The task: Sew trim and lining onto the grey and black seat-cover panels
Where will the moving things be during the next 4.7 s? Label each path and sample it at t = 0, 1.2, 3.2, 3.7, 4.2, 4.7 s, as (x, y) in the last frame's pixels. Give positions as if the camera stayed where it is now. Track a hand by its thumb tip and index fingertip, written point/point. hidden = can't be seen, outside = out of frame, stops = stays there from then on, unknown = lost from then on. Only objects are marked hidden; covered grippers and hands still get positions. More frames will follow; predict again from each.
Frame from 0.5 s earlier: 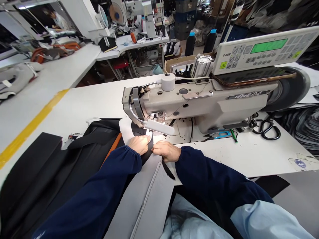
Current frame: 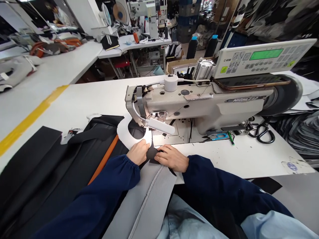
grey and black seat cover with orange stripe: (95, 163) (93, 161) (88, 151) (88, 143) (91, 139) (92, 140)
curved white trim strip: (127, 138) (128, 128) (138, 129) stops
left hand: (144, 149)/(149, 150) (145, 142)/(148, 143) (154, 196)/(151, 200) (136, 154)/(141, 148) (141, 143)/(140, 145) (141, 137)/(146, 132)
right hand: (161, 160)/(153, 160) (155, 146)/(153, 143) (127, 203)/(129, 197) (151, 141)/(146, 138) (149, 145)/(150, 144) (149, 141)/(149, 143)

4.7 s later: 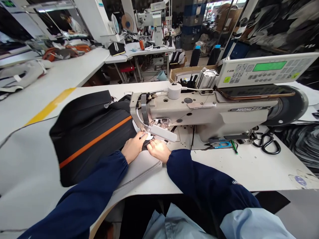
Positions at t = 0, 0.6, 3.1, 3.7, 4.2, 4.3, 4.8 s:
curved white trim strip: (142, 133) (138, 130) (137, 129) (138, 128) (140, 130) (140, 130) (138, 126)
left hand: (142, 141)/(147, 136) (149, 142)/(150, 144) (148, 141)/(150, 143) (148, 140)/(150, 141) (148, 145)/(153, 141) (148, 145)/(153, 140) (139, 133)/(144, 131)

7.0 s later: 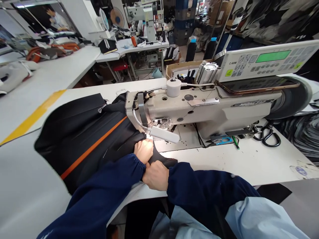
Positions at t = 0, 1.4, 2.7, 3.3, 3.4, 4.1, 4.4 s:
grey and black seat cover with orange stripe: (92, 146) (91, 148) (89, 134) (88, 136) (88, 133) (87, 134) (86, 136)
left hand: (151, 145)/(150, 145) (149, 155)/(151, 157) (149, 144)/(150, 146) (149, 146)/(151, 147) (146, 145)/(149, 145) (148, 144)/(151, 146) (149, 144)/(151, 146)
right hand: (149, 176)/(150, 177) (151, 173)/(148, 172) (138, 172)/(138, 168) (143, 179)/(142, 162) (142, 179)/(140, 162) (144, 169)/(142, 168) (148, 165)/(144, 157)

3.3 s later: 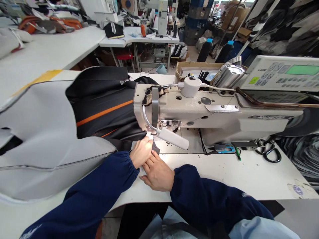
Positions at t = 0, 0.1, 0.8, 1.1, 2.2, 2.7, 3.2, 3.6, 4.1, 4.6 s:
grey and black seat cover with orange stripe: (82, 126) (83, 123) (82, 124) (81, 126) (82, 125) (82, 124) (69, 126) (11, 188) outside outside
left hand: (149, 146)/(150, 147) (146, 144)/(149, 144) (148, 143)/(151, 146) (149, 143)/(151, 145) (148, 143)/(149, 145) (146, 143)/(150, 144) (102, 145)/(96, 143) (16, 230)/(38, 231) outside outside
right hand: (139, 180)/(139, 161) (138, 181)/(138, 161) (141, 170)/(139, 168) (145, 166)/(142, 156) (127, 157)/(127, 153) unknown

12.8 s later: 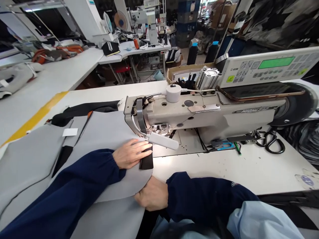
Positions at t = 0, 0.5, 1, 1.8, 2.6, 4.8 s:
grey and black seat cover with orange stripe: (85, 156) (81, 162) (78, 162) (77, 158) (77, 166) (78, 173)
left hand: (140, 157)/(151, 153) (141, 156)/(149, 152) (144, 144)/(149, 144) (135, 159)/(148, 155) (142, 156)/(150, 151) (118, 191)/(125, 181)

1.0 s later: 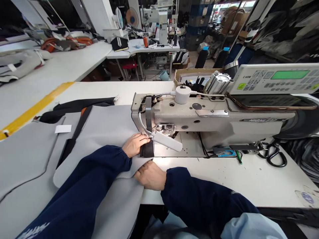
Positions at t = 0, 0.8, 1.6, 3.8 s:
grey and black seat cover with orange stripe: (77, 153) (77, 149) (76, 157) (77, 164)
left hand: (145, 142)/(150, 142) (135, 156)/(148, 153) (141, 153)/(150, 150) (115, 186)/(122, 177)
right hand: (141, 178)/(138, 175) (128, 172)/(129, 163) (145, 165)/(145, 165) (161, 203)/(163, 202)

